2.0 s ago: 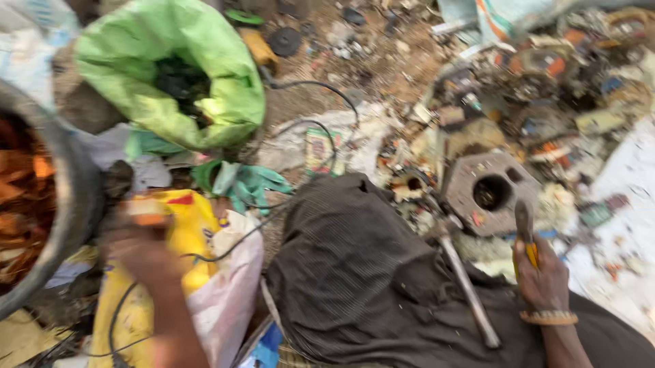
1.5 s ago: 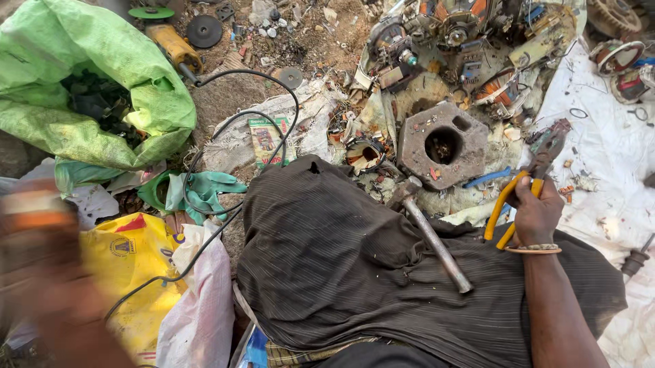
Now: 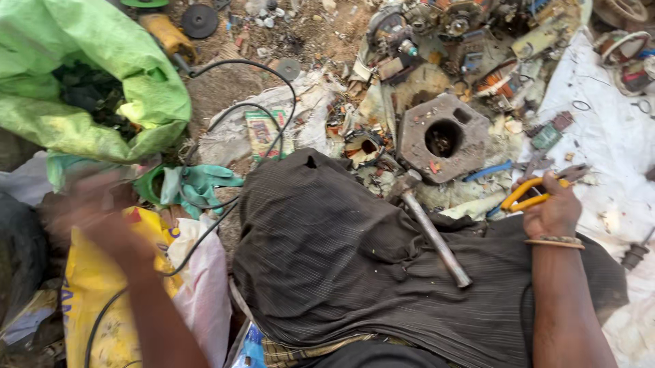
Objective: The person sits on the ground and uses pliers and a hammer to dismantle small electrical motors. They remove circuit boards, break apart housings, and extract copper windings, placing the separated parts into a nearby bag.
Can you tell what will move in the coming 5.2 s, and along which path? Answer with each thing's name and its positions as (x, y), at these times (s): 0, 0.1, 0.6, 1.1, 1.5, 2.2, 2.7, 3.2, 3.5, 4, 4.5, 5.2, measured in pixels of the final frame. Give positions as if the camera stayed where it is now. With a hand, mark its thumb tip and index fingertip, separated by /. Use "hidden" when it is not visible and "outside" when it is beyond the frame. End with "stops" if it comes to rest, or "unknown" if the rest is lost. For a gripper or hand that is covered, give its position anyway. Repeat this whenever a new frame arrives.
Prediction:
yellow-handled pliers: (545, 186) (538, 195) (562, 203) (520, 170) stops
cone-shaped copper coil assembly: (362, 149) (362, 149) (374, 142) (387, 123) (421, 142) (424, 142) (378, 123) (393, 130) (414, 151) hidden hidden (405, 172)
dark ring clamp: hidden hidden hidden hidden hidden (446, 173) (416, 194) hidden hidden hidden hidden hidden
left hand: (96, 148)/(71, 139) (280, 141)/(266, 130) (363, 143)/(362, 139) (369, 119)/(375, 119) (407, 137)/(407, 131) (416, 135)/(414, 117) (370, 117)/(366, 106) (388, 126)/(385, 124) (414, 149)/(413, 145) unknown
right hand: (550, 175)/(548, 173) (544, 178)/(541, 177) (559, 193)/(556, 194) (529, 182)/(553, 171) (426, 155)/(452, 126) (433, 175)/(449, 153) (411, 191)/(405, 186) outside (454, 168)/(472, 107) unknown

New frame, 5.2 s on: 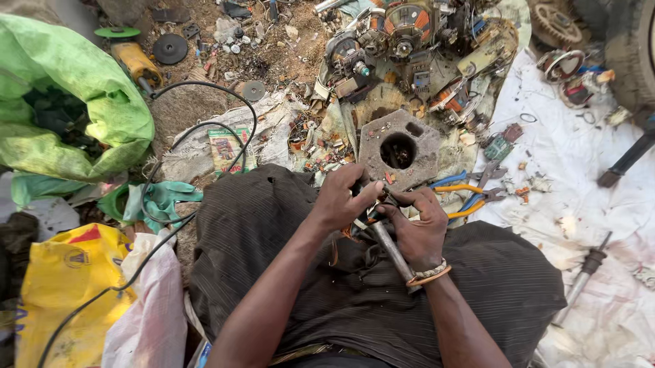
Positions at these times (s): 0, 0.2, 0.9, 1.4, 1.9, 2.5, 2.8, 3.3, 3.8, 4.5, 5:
metal-handled hammer: (390, 245) (390, 245) (390, 245) (390, 245) (390, 245) (390, 245) (390, 245) (390, 245) (390, 245) (390, 245) (383, 228)
cone-shaped copper coil assembly: (368, 199) (376, 195) (398, 184) (399, 185) (363, 174) (344, 165) (365, 164) (383, 188) (373, 183) (379, 159) (364, 150)
curved black core piece: hidden hidden hidden hidden (414, 197) (401, 243) hidden hidden hidden hidden hidden
left hand: (379, 184)/(363, 190) (373, 170)/(360, 185) (398, 207)/(391, 194) (396, 214)/(398, 195) (343, 167)/(345, 163) (335, 167)/(334, 165) (363, 176)/(353, 155) (367, 174)/(360, 147) (380, 194)/(371, 156) (366, 173)/(364, 165) (355, 168)/(344, 168)
right hand: (382, 208)/(394, 195) (384, 204)/(397, 193) (417, 194)/(423, 178) (404, 202)/(421, 167) (413, 195)/(414, 175) (391, 219)/(382, 223) (428, 102)/(432, 56) (402, 184)/(404, 176) (388, 189)/(390, 178) (400, 182)/(407, 184) (368, 220)/(372, 223)

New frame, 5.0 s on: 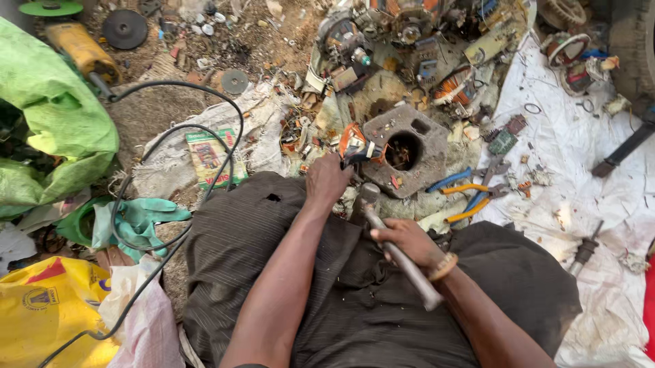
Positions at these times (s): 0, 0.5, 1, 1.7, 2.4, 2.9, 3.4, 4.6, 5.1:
metal-handled hammer: (397, 248) (408, 197) (416, 192) (418, 224) (409, 202) (411, 197) (395, 191) (418, 260) (418, 260)
cone-shaped copper coil assembly: (359, 148) (356, 147) (358, 141) (354, 136) (369, 156) (368, 155) (360, 158) (410, 186) (405, 199)
left hand: (350, 169)/(338, 169) (351, 169)/(342, 165) (355, 169)/(342, 162) (346, 148)/(340, 154) (338, 169)/(345, 162) (340, 163)/(347, 166) (334, 170)/(339, 174) (401, 206)/(397, 196) (402, 202)/(394, 179)
right hand: (373, 232)/(374, 231) (396, 190)/(411, 158) (406, 187)/(419, 159) (413, 209)/(411, 194) (396, 195)/(410, 166) (396, 195)/(414, 161) (384, 193)/(401, 161) (414, 206)/(417, 185) (389, 229)/(437, 174)

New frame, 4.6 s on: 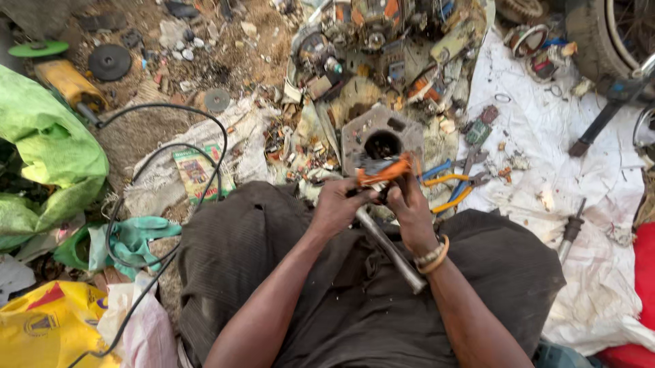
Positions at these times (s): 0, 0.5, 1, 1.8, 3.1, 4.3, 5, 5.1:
cone-shaped copper coil assembly: (384, 174) (379, 186) (376, 180) (386, 187) (356, 171) (377, 185) (379, 189) (378, 194)
saddle-shaped copper winding: hidden hidden hidden hidden (434, 157) (384, 203) stops
left hand: (375, 193)/(372, 185) (375, 189)/(369, 170) (370, 177)/(377, 187) (374, 185)/(378, 192) (341, 166)/(348, 160) (381, 188)/(382, 171) (377, 178)/(381, 172) (377, 179)/(380, 173)
right hand: (389, 193)/(393, 174) (365, 215)/(404, 159) (388, 198)/(381, 187) (404, 181)/(402, 176) (449, 169)/(441, 163) (391, 184)/(391, 172) (388, 184)/(390, 180) (390, 185)/(391, 180)

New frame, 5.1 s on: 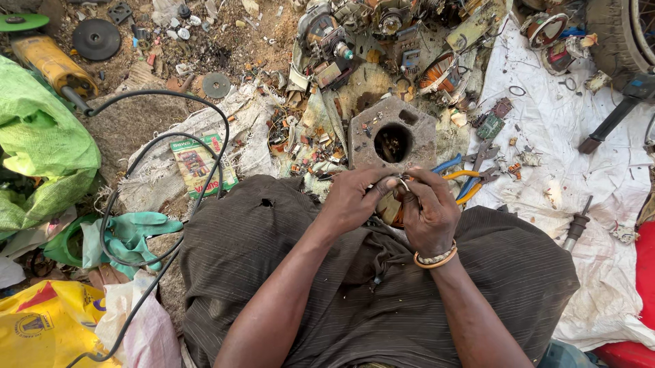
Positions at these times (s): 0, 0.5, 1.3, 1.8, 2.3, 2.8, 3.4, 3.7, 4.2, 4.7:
cone-shaped copper coil assembly: (393, 196) (390, 204) (385, 197) (379, 178) (381, 186) (376, 167) (378, 179) (384, 186) (394, 186) (393, 182)
left hand: (393, 181)/(395, 173) (393, 181)/(406, 164) (377, 157)/(389, 169) (385, 164)/(385, 150) (369, 152)/(371, 159) (362, 153)/(371, 146) (365, 157)/(352, 171) (386, 175)/(382, 183) (386, 179)/(380, 189) (387, 186)/(376, 191)
right hand: (407, 188)/(409, 183) (405, 187)/(406, 182) (392, 196)/(389, 196) (385, 199)/(386, 182) (393, 201)/(382, 192) (445, 186)/(435, 172) (386, 185)/(398, 175) (391, 185)/(404, 174) (397, 178)/(399, 179) (392, 178)/(391, 166)

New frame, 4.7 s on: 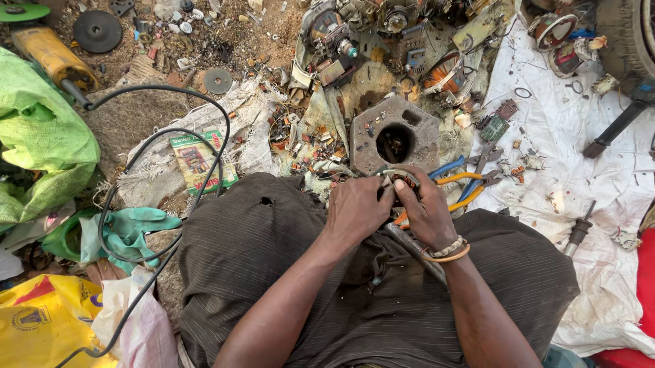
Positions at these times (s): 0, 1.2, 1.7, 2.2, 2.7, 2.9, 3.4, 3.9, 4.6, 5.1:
cone-shaped copper coil assembly: (396, 185) (396, 185) (398, 188) (438, 178) (400, 173) (374, 161) (304, 118) (400, 181) (398, 185) (409, 166)
scrap of cream tape: hidden hidden hidden (378, 185) (360, 234) (366, 231) hidden hidden hidden hidden
left hand: (390, 190)/(379, 194) (391, 186)/(381, 184) (392, 181)/(381, 174) (386, 181)/(381, 189) (336, 143)/(329, 140) (350, 156)/(343, 139) (307, 137)/(296, 116) (378, 164)/(389, 165) (392, 172)/(393, 168) (397, 184)/(386, 150)
right hand: (395, 181)/(395, 169) (400, 186)/(407, 161) (401, 181)/(405, 164) (447, 159)/(444, 156) (424, 160)/(410, 156) (388, 173)/(386, 147) (480, 141)/(476, 133) (414, 191)/(426, 164) (415, 184)/(411, 166) (423, 171)/(428, 162)

